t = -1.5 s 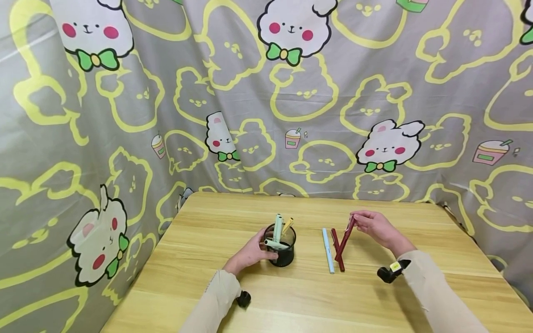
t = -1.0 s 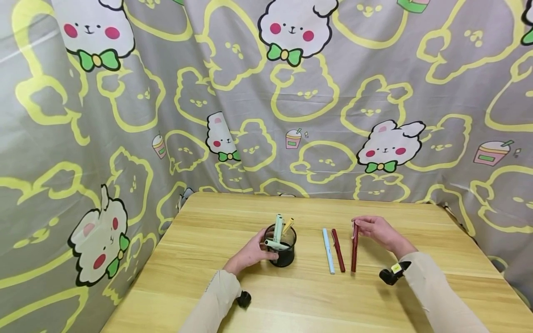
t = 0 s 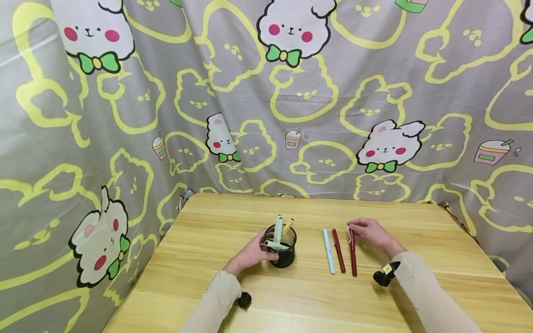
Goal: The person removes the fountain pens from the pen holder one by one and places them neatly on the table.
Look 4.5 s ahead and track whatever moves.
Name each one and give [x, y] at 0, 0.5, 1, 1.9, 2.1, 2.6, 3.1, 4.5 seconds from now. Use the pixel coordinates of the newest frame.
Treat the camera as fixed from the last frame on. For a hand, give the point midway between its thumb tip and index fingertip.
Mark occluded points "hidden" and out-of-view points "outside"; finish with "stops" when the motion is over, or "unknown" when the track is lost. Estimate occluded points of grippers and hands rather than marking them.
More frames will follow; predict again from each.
right hand: [351, 227] [349, 229] [346, 230] [343, 232] [343, 231] [343, 233] [343, 234] [331, 234]

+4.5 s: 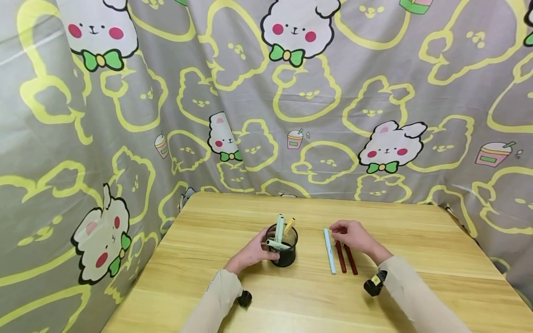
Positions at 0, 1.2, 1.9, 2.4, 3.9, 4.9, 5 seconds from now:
right hand: [333, 234] [298, 237] [282, 242] [278, 245] [274, 248] [276, 245] [277, 244]

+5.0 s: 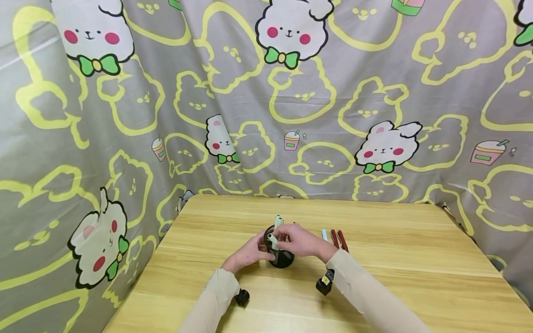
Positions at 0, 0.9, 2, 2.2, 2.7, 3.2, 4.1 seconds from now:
pale green fountain pen: [276, 244] [283, 240] [286, 232] [289, 230] [296, 223] [315, 222] [338, 229]
right hand: [274, 245] [281, 234] [287, 225] [290, 222] [300, 214] [316, 211] [335, 216]

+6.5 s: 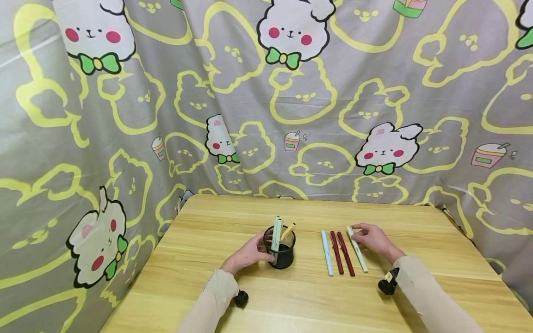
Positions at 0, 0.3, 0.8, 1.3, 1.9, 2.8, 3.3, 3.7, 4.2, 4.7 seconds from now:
pale green fountain pen: [357, 249] [357, 249] [357, 250] [359, 251] [359, 252] [355, 252] [346, 248] stops
right hand: [353, 234] [352, 235] [351, 237] [352, 238] [352, 238] [352, 239] [355, 233] [343, 228] [315, 228] [297, 227]

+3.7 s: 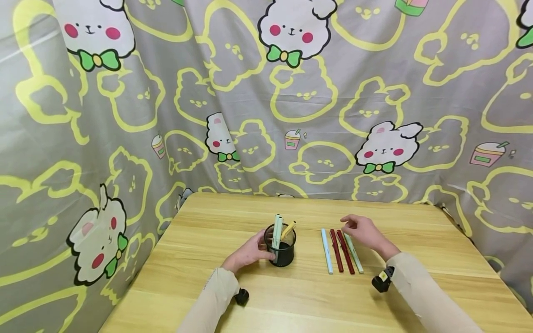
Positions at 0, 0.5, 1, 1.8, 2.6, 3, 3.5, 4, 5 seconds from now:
yellow fountain pen: [286, 231] [286, 231] [286, 231] [286, 231] [287, 234] [289, 232] [293, 228] [299, 222] [324, 221]
right hand: [343, 226] [316, 226] [297, 225] [292, 226] [292, 224] [295, 219] [302, 213] [310, 206] [336, 203]

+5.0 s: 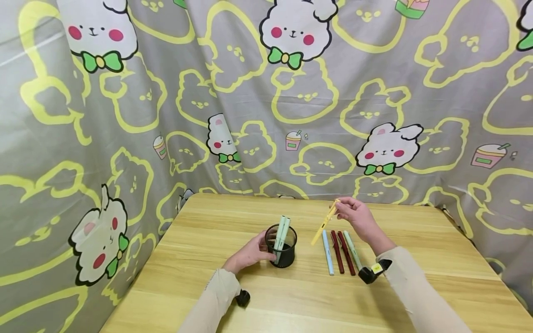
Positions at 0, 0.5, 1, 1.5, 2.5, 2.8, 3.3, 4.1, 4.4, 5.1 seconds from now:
yellow fountain pen: [325, 222] [339, 228] [347, 231] [356, 235] [366, 246] [366, 247] [364, 249] stops
right hand: [337, 204] [348, 208] [354, 211] [360, 213] [364, 225] [363, 226] [359, 228] [358, 230] stops

